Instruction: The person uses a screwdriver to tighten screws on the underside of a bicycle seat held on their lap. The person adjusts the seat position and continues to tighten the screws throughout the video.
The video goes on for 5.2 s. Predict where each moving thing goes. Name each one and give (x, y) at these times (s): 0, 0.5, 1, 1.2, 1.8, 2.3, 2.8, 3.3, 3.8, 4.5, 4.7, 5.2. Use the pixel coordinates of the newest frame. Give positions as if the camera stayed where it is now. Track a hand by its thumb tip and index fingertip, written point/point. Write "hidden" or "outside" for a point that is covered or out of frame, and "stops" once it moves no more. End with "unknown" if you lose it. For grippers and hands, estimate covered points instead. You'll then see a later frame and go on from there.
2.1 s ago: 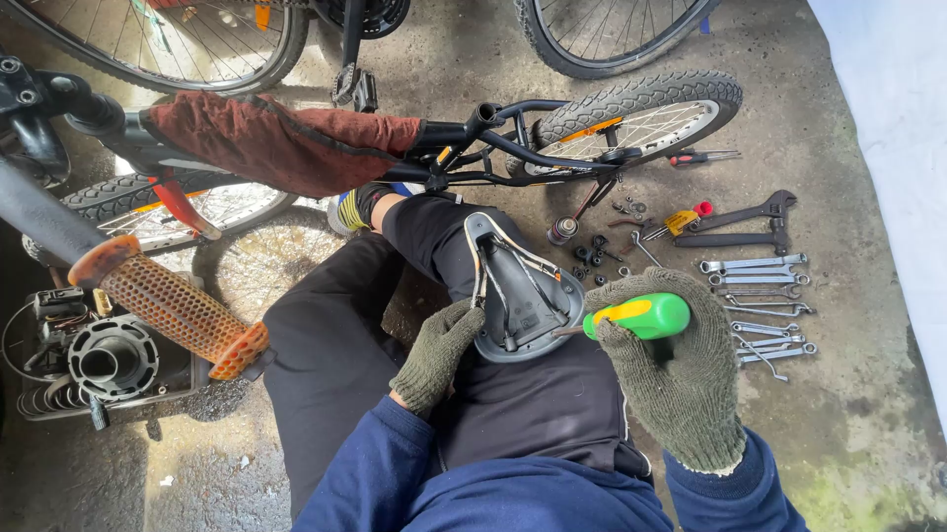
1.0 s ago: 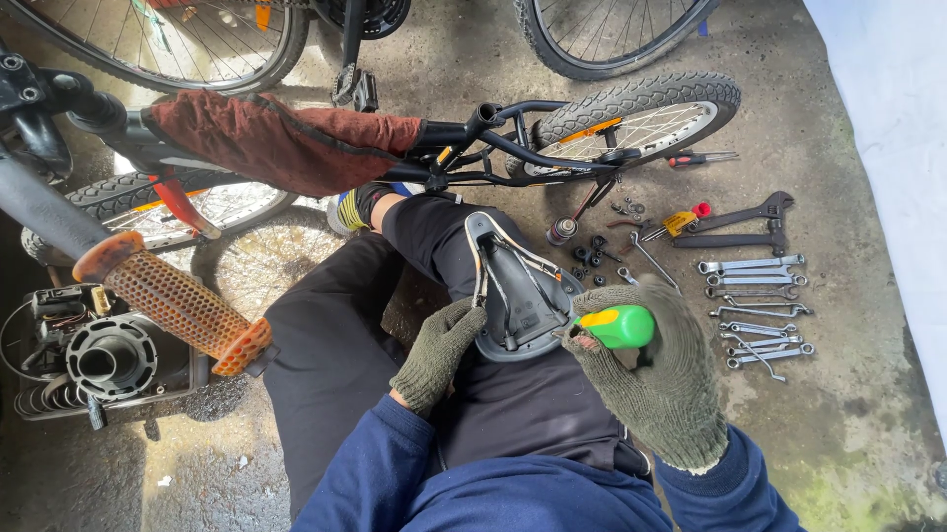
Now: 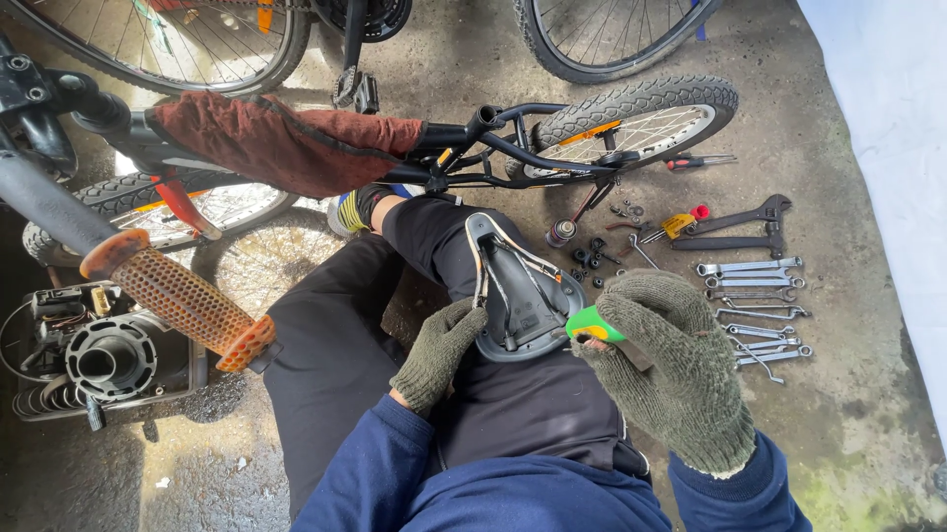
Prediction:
green and yellow screwdriver: (595, 325) (595, 322) (587, 323) (584, 322) (586, 320) (585, 316) (586, 308) stops
right hand: (581, 347)/(602, 305) (582, 336)/(603, 301) (572, 342)/(585, 304) (576, 343)/(583, 294) (570, 337)/(583, 296) (560, 332)/(575, 295) (565, 324)/(580, 281) (578, 322)/(587, 274) (576, 324)/(586, 279) (573, 333)/(578, 281) (574, 319)/(580, 272) (562, 328)/(583, 275)

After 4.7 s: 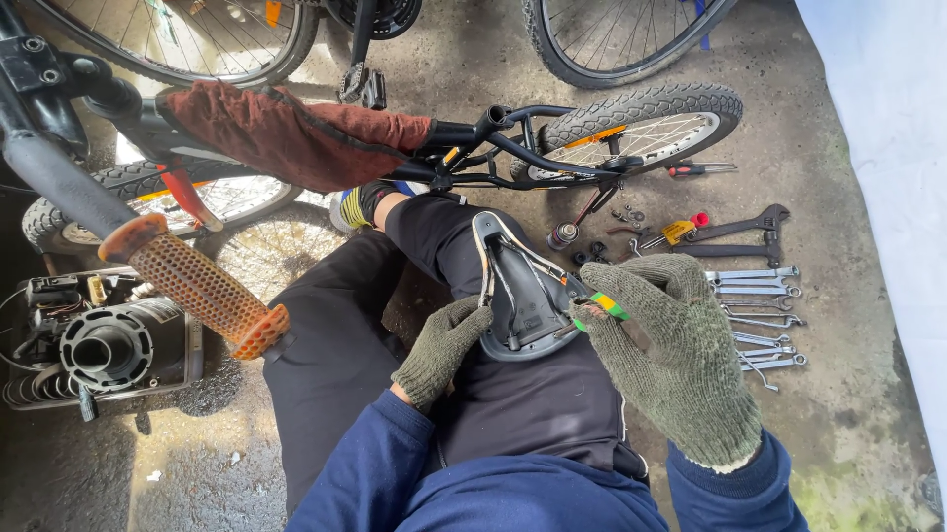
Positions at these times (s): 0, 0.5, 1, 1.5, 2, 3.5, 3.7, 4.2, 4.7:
green and yellow screwdriver: (604, 304) (604, 309) (620, 304) (602, 316) (612, 307) (608, 302) (601, 295) (597, 302) (622, 312)
right hand: (583, 319)/(592, 272) (572, 328)/(596, 276) (584, 313)/(609, 253) (577, 330)/(589, 288) (581, 323)/(607, 272) (577, 314)/(609, 268) (582, 312)/(595, 256) (556, 305)/(580, 256) (582, 298)/(606, 281)

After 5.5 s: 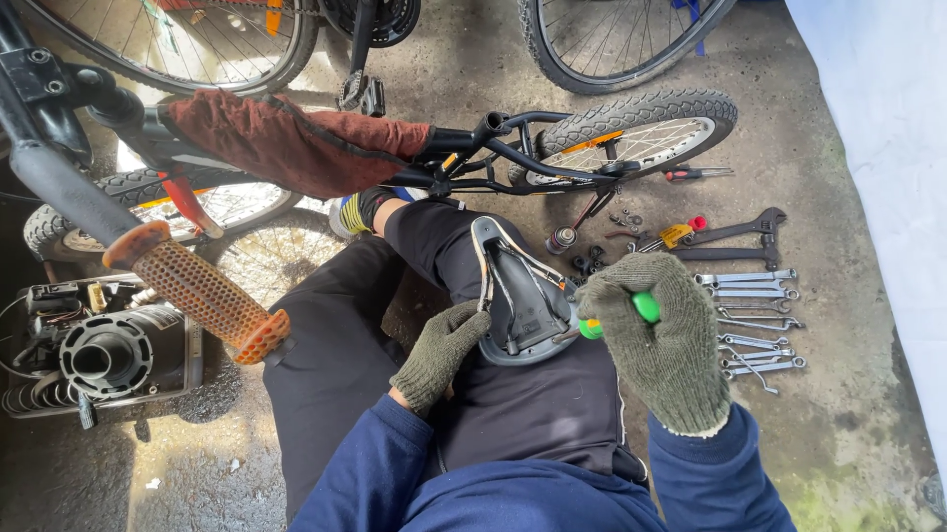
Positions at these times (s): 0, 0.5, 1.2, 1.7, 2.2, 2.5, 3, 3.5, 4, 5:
green and yellow screwdriver: (610, 318) (584, 329) (595, 299) (585, 318) (596, 317) (594, 314) (584, 315) (594, 298) (588, 304) (579, 304)
right hand: (591, 297)/(611, 286) (600, 309)/(581, 318) (636, 244)/(611, 236) (591, 288)/(577, 265) (597, 347)/(596, 248) (578, 340)/(568, 265) (576, 340)/(563, 270) (591, 305)/(581, 258) (562, 304)/(567, 280) (566, 335)/(566, 267)

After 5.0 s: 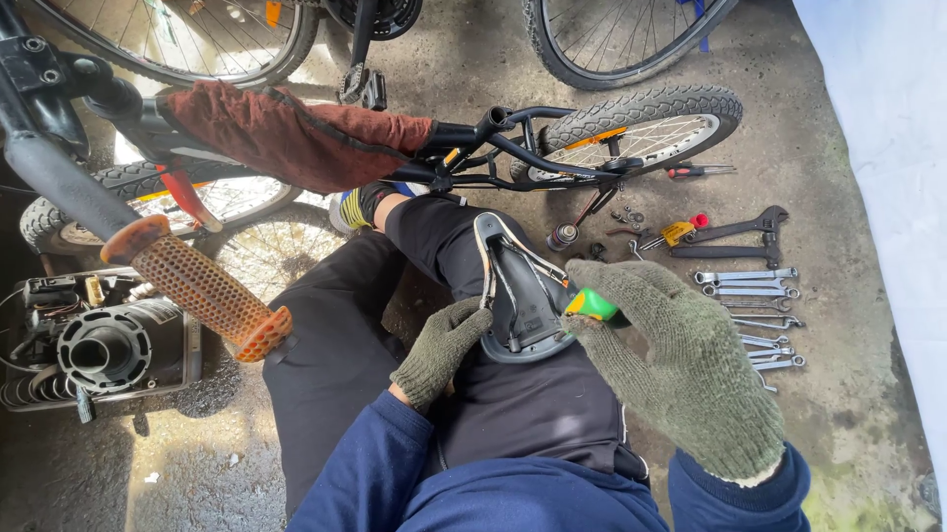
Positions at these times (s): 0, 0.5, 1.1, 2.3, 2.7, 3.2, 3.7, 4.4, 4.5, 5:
green and yellow screwdriver: (589, 304) (591, 302) (596, 296) (600, 302) (584, 314) (589, 310) (599, 291) (587, 285) (582, 291) (587, 276)
right hand: (575, 335)/(577, 266) (585, 328)/(583, 255) (583, 314)/(585, 253) (589, 317)/(599, 263) (583, 337)/(573, 282) (580, 329)/(586, 274) (572, 302)/(574, 235) (576, 300)/(575, 233) (583, 305)/(575, 233) (579, 294)/(588, 230)

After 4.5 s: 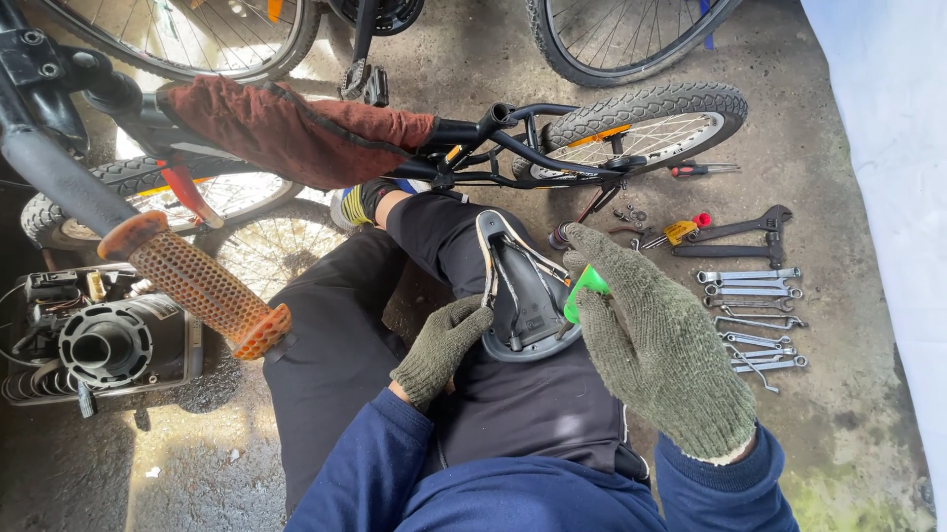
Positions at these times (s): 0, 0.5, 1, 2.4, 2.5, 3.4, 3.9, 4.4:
green and yellow screwdriver: (584, 291) (590, 276) (593, 278) (613, 311) (612, 315) (585, 336) (604, 316) (582, 332)
right hand: (586, 304)/(578, 233) (581, 294)/(591, 229) (567, 292)/(589, 240) (622, 311)/(630, 248) (624, 310)/(629, 259) (602, 343)/(565, 313) (620, 288)/(574, 297) (583, 311)/(557, 323)

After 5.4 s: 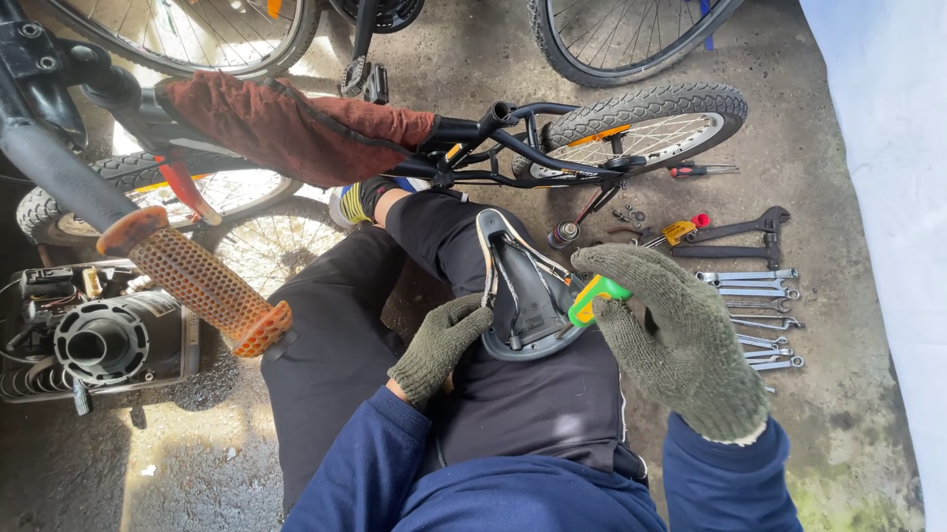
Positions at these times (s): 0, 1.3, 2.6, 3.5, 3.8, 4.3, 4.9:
green and yellow screwdriver: (592, 300) (603, 315) (618, 309) (600, 303) (624, 295) (622, 295) (580, 367)
left hand: (490, 314)/(498, 303) (484, 319)/(493, 303) (495, 319)/(489, 274) (487, 325)/(487, 309) stops
right hand: (596, 319)/(587, 261) (610, 311)/(602, 259) (635, 308)/(609, 280) (612, 323)/(606, 258) (596, 304)/(627, 258) (581, 300)/(637, 259) (577, 379)/(548, 320)

